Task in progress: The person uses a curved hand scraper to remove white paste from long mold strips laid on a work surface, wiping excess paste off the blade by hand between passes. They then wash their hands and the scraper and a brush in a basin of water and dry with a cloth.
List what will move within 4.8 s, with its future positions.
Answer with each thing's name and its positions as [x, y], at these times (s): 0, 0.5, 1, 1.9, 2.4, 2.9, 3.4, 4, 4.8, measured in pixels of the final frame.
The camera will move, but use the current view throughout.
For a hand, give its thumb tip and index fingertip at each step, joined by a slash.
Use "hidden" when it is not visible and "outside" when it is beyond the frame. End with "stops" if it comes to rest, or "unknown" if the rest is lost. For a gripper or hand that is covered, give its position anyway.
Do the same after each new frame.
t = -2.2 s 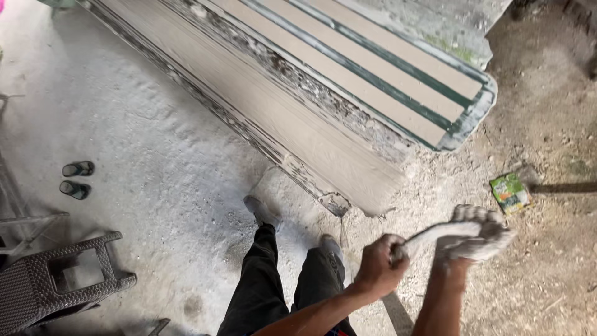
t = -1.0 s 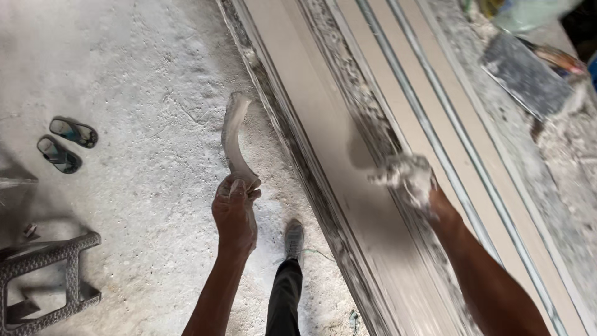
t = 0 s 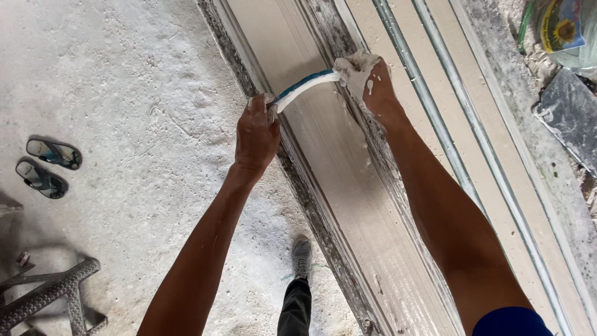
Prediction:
curved blue scraper coated in white paste: [304, 84] [291, 60] [330, 145] [418, 320] outside outside outside outside outside
left hand: [276, 114]/[266, 90] [261, 77]/[257, 66] [301, 168]/[297, 154] outside/[389, 326] outside outside outside outside outside
right hand: [328, 42]/[330, 49] [324, 38]/[321, 47] [377, 124]/[361, 121] [459, 317]/[456, 300] outside outside outside outside outside

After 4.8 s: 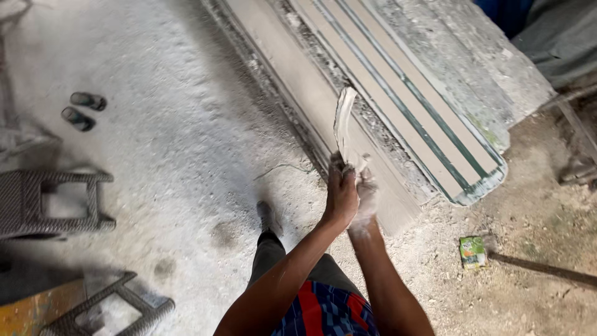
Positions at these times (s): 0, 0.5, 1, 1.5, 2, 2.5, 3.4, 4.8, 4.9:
curved blue scraper coated in white paste: [341, 125] [245, 101] [213, 90] [228, 26] [252, 18] [259, 30] [297, 86] [227, 54] [233, 45]
left hand: [349, 167]/[344, 157] [260, 131]/[259, 130] [217, 113]/[222, 114] [221, 52]/[217, 46] [243, 36]/[239, 27] [248, 45]/[244, 35] [280, 103]/[276, 97] [226, 81]/[218, 78] [229, 70]/[222, 67]
right hand: [348, 179]/[353, 171] [345, 155]/[332, 159] [280, 59]/[277, 65] [263, 23]/[266, 27] outside/[262, 2] [277, 9]/[275, 20] [319, 65]/[317, 70] [280, 88]/[266, 58] [284, 68]/[283, 48]

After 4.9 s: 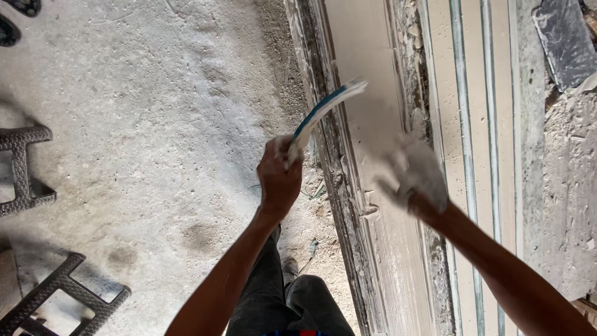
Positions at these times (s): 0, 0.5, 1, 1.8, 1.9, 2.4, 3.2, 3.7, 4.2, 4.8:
curved blue scraper coated in white paste: [322, 107] [363, 44] [357, 13] [386, 210] [389, 229] [395, 313] outside outside outside outside
left hand: [301, 148]/[293, 137] [338, 60]/[338, 34] [326, 18]/outside [355, 229]/[357, 217] [359, 246]/[361, 235] [366, 324]/[369, 314] outside outside outside outside
right hand: [375, 162]/[386, 132] [414, 19]/[394, 26] [399, 3]/outside [421, 220]/[419, 196] [424, 241]/[419, 218] outside/[421, 313] outside [415, 299]/[413, 296] [415, 305]/[417, 303] [410, 328]/[412, 330]

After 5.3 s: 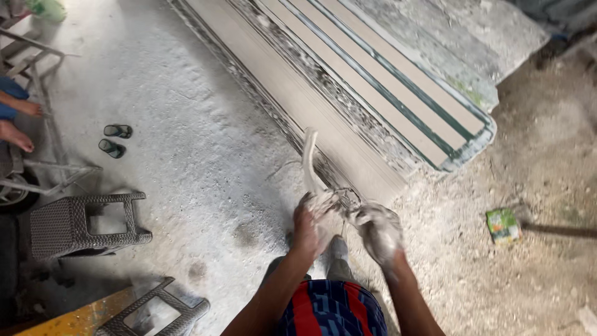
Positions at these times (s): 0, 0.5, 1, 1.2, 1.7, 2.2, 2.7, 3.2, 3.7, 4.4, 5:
curved blue scraper coated in white paste: [308, 165] [267, 96] [240, 45] [229, 30] [172, 38] [219, 35] [235, 30] [219, 15] [261, 56] [329, 130] [430, 249]
left hand: [310, 198]/[325, 192] [277, 128]/[296, 119] [241, 66]/[252, 67] [231, 55]/[242, 58] [188, 59]/[185, 64] [216, 62]/[216, 61] [234, 55]/[229, 46] [219, 36]/[216, 30] [255, 78]/[252, 74] [321, 161]/[313, 150] [414, 273]/[410, 263]
right hand: [384, 216]/[373, 221] [306, 115]/[308, 108] [257, 110]/[258, 113] [237, 91]/[237, 96] [209, 60]/[200, 68] [249, 5]/[246, 9] outside outside [269, 33]/[271, 37] [363, 116]/[352, 109] [452, 234]/[465, 223]

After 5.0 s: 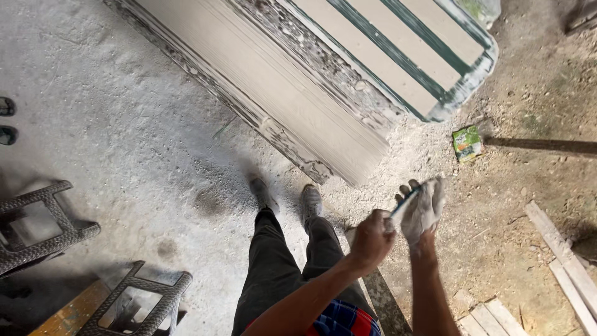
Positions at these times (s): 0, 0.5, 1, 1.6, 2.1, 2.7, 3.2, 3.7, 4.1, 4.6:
curved blue scraper coated in white paste: [409, 200] [390, 132] [139, 78] outside outside outside outside outside outside outside
left hand: [392, 225]/[387, 215] [368, 163]/[369, 156] [186, 119]/[198, 93] [12, 11]/[25, 5] outside outside outside outside outside outside
right hand: [434, 184]/[446, 168] [418, 185]/[382, 182] [246, 77]/[244, 106] outside outside outside outside outside outside outside

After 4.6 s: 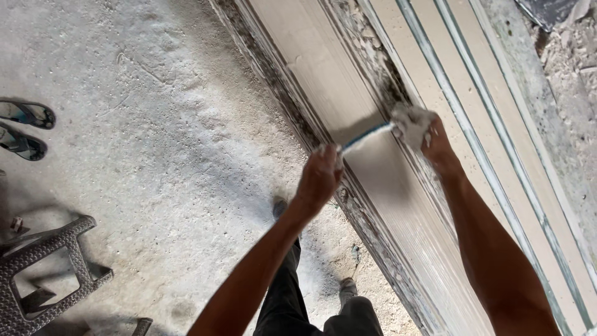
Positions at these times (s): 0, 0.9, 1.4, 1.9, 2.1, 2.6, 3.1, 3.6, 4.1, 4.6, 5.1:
curved blue scraper coated in white paste: [366, 135] [455, 314] [306, 287] [184, 254] [168, 203] [15, 40] outside outside outside outside hidden
left hand: [340, 156]/[338, 148] outside/[440, 335] [307, 335]/[304, 312] [189, 280]/[192, 272] [170, 235]/[172, 228] [25, 94]/[34, 92] outside outside outside outside outside
right hand: [409, 124]/[393, 117] [487, 305]/[477, 287] [382, 310]/[367, 311] [332, 229]/[335, 227] [311, 187]/[315, 188] [193, 46]/[204, 49] outside outside outside outside outside

